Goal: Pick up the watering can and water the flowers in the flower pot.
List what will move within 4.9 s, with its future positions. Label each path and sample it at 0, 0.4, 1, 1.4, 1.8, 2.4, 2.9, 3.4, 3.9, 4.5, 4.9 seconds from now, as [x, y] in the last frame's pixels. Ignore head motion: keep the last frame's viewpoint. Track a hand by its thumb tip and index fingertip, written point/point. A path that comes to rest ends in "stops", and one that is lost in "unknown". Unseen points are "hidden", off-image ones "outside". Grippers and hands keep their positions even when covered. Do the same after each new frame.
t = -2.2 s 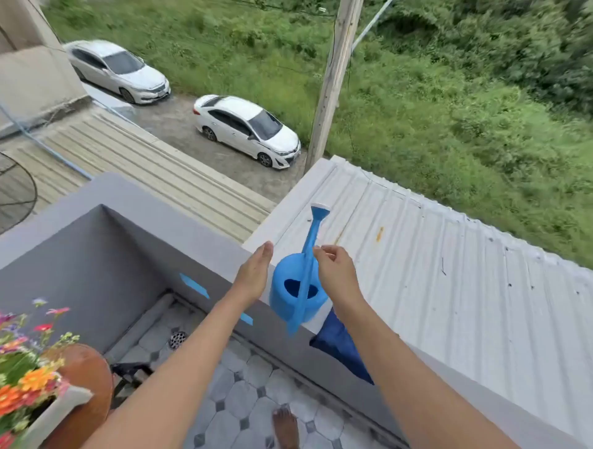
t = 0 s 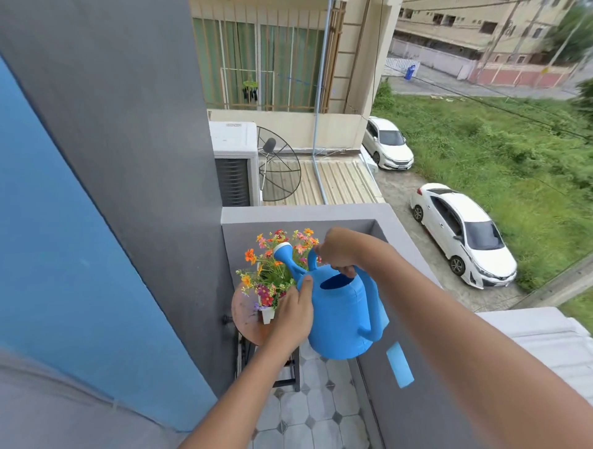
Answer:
blue watering can: [339, 307] [351, 305] [367, 313] [340, 337] [361, 349] [370, 335] [350, 323] [377, 324] [459, 323] [508, 350] [502, 350]
left hand: [307, 276]/[306, 283] [329, 264]/[334, 283] [341, 277]/[343, 299] [310, 299]/[311, 318] [333, 306]/[332, 325] [343, 291]/[342, 313] [329, 282]/[327, 303] [365, 287]/[360, 302] [460, 296]/[456, 304] [499, 319]/[489, 336] [492, 317]/[485, 333]
right hand: [320, 251]/[325, 258] [349, 255]/[346, 258] [354, 250]/[360, 269] [325, 272]/[328, 286] [352, 282]/[349, 296] [351, 266]/[360, 281] [345, 261]/[350, 274] [389, 273]/[382, 294] [492, 304]/[479, 312] [537, 334]/[520, 337] [528, 331]/[507, 332]

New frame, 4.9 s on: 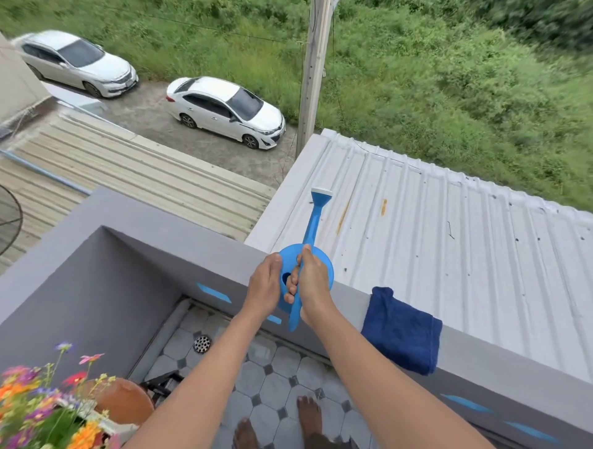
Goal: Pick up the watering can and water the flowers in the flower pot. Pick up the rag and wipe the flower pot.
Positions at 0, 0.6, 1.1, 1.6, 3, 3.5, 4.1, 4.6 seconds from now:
white pot of colorful flowers: [56, 417] [56, 417] [56, 417] [56, 417] [42, 442] outside outside outside
dark blue rag: [402, 331] [402, 331] [410, 324] [379, 356] [125, 430] [27, 400] [2, 428] [62, 328]
left hand: [277, 256]/[284, 273] [357, 234]/[355, 227] [402, 329]/[382, 307] [375, 339]/[367, 325] outside outside outside outside
right hand: [306, 247]/[295, 265] [370, 270]/[363, 272] [422, 341]/[414, 319] [364, 362]/[360, 350] [124, 412]/[141, 422] [27, 400]/[33, 412] outside/[42, 433] [62, 312]/[82, 333]

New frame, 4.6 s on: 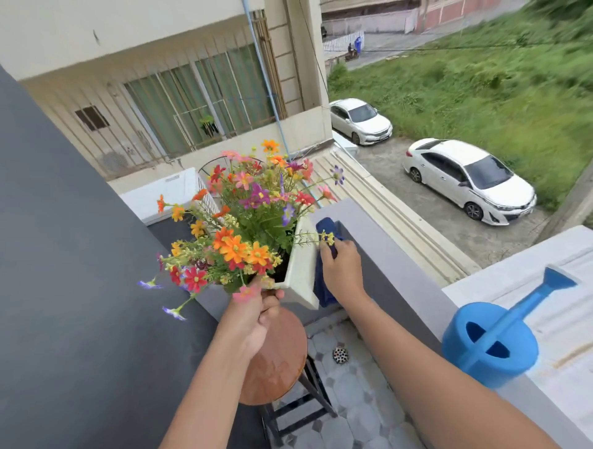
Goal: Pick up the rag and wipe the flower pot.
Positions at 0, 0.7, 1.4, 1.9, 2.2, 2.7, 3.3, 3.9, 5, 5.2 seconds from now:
white pot of colorful flowers: [258, 236] [265, 224] [274, 224] [260, 212] [267, 215] [277, 221] [286, 229] [272, 222] [255, 220] [260, 224]
dark blue rag: [326, 250] [331, 226] [329, 210] [315, 234] [324, 239] [357, 243] [341, 270] [299, 285] [304, 252] [321, 230]
left hand: [265, 281]/[272, 283] [270, 265]/[277, 269] [282, 267]/[289, 270] [272, 255]/[281, 256] [271, 262]/[278, 264] [251, 263]/[263, 269] [243, 240]/[247, 256] [278, 249]/[283, 260] [268, 253]/[279, 260] [274, 260]/[282, 265]
right hand: [326, 244]/[327, 261] [331, 218]/[333, 233] [330, 197]/[336, 217] [309, 242]/[315, 258] [323, 230]/[320, 246] [332, 196]/[331, 211] [329, 227]/[332, 226] [305, 248]/[315, 255] [303, 222]/[305, 238] [317, 208]/[315, 218]

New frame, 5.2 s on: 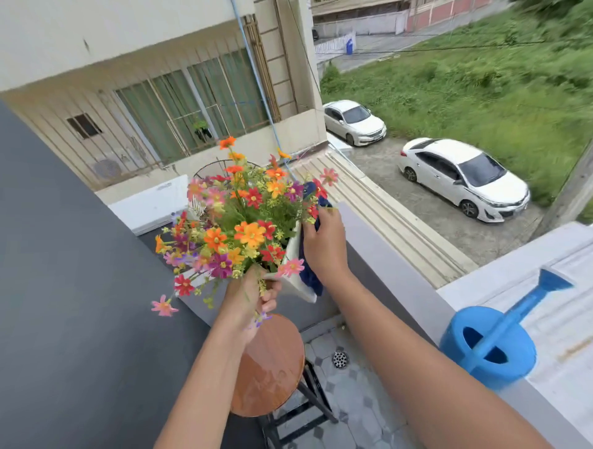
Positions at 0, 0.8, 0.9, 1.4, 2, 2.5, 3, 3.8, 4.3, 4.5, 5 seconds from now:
white pot of colorful flowers: [248, 236] [249, 227] [258, 231] [250, 220] [253, 234] [269, 242] [268, 221] [255, 230] [239, 219] [244, 216] [255, 218]
dark blue rag: [311, 241] [307, 253] [323, 229] [304, 278] [336, 244] [353, 268] [323, 263] [328, 232] [309, 275] [306, 256] [330, 243]
left hand: [265, 272]/[274, 276] [270, 269]/[279, 276] [272, 270]/[278, 279] [258, 256]/[271, 267] [243, 266]/[257, 274] [231, 276]/[236, 280] [252, 265]/[270, 276] [275, 270]/[282, 280] [265, 258]/[272, 266] [272, 257]/[280, 266] [273, 252]/[279, 260]
right hand: [307, 217]/[306, 227] [313, 218]/[314, 236] [325, 209]/[322, 225] [306, 246]/[312, 268] [315, 206]/[316, 219] [316, 229]/[333, 234] [313, 232]/[327, 238] [323, 218]/[322, 236] [306, 244]/[315, 268] [310, 213]/[315, 237] [328, 233]/[328, 248]

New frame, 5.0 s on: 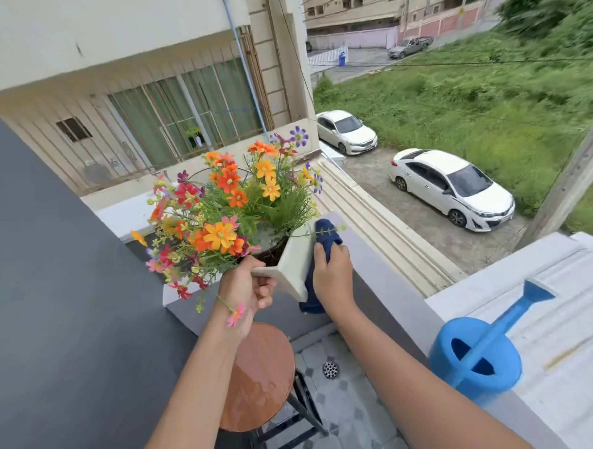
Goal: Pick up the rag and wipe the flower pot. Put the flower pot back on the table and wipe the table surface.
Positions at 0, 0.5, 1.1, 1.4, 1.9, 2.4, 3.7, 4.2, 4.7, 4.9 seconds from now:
white pot of colorful flowers: [246, 230] [253, 234] [271, 243] [270, 231] [252, 237] [230, 235] [171, 275] [169, 286] stops
dark blue rag: [321, 255] [316, 257] [350, 281] [327, 288] [303, 284] [309, 248] [215, 381] [256, 322] [206, 394] [218, 352]
left hand: [263, 264]/[269, 272] [269, 275]/[276, 286] [243, 266]/[238, 279] [232, 272]/[244, 278] [267, 281]/[281, 293] [236, 278]/[249, 283] [176, 309]/[187, 307] [177, 315]/[185, 311] [173, 304]/[185, 303] [171, 301]/[182, 301]
right hand: [319, 245]/[319, 260] [323, 214]/[320, 234] [333, 245]/[339, 241] [314, 247]/[325, 248] [297, 262]/[312, 279] [305, 243]/[304, 258] [215, 394]/[217, 389] [262, 334]/[259, 323] [215, 416]/[202, 403] [227, 363]/[218, 352]

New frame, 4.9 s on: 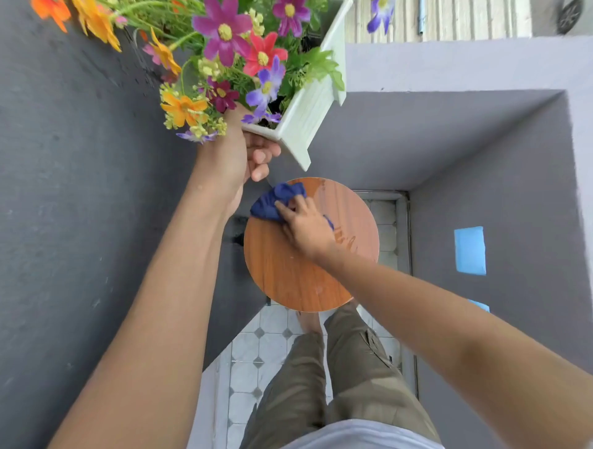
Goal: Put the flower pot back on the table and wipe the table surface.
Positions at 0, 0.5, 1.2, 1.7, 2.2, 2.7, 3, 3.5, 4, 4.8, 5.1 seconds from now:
white pot of colorful flowers: [250, 69] [247, 92] [260, 117] [262, 120] [261, 121] [255, 109] [254, 94] [253, 92] [252, 105] [303, 182] [298, 211]
dark blue rag: [281, 202] [252, 238] [320, 238] [361, 255] [323, 284] [351, 208] [281, 279] [294, 206] [324, 177] [363, 254] [359, 292]
left hand: [240, 116]/[266, 131] [243, 137]/[269, 151] [259, 169]/[286, 184] [263, 170]/[285, 186] [260, 175]/[279, 186] [249, 157]/[269, 167] [245, 138]/[264, 146] [244, 135]/[266, 146] [247, 149]/[274, 165] [296, 257]/[312, 265] [304, 285]/[321, 285]
right hand: [289, 223]/[280, 202] [256, 265]/[249, 242] [318, 264]/[316, 240] [364, 280]/[366, 259] [318, 318]/[316, 292] [352, 227]/[355, 209] [288, 306]/[280, 289] [295, 233]/[294, 217] [323, 198]/[322, 190] [365, 284]/[362, 261] [366, 317]/[358, 300]

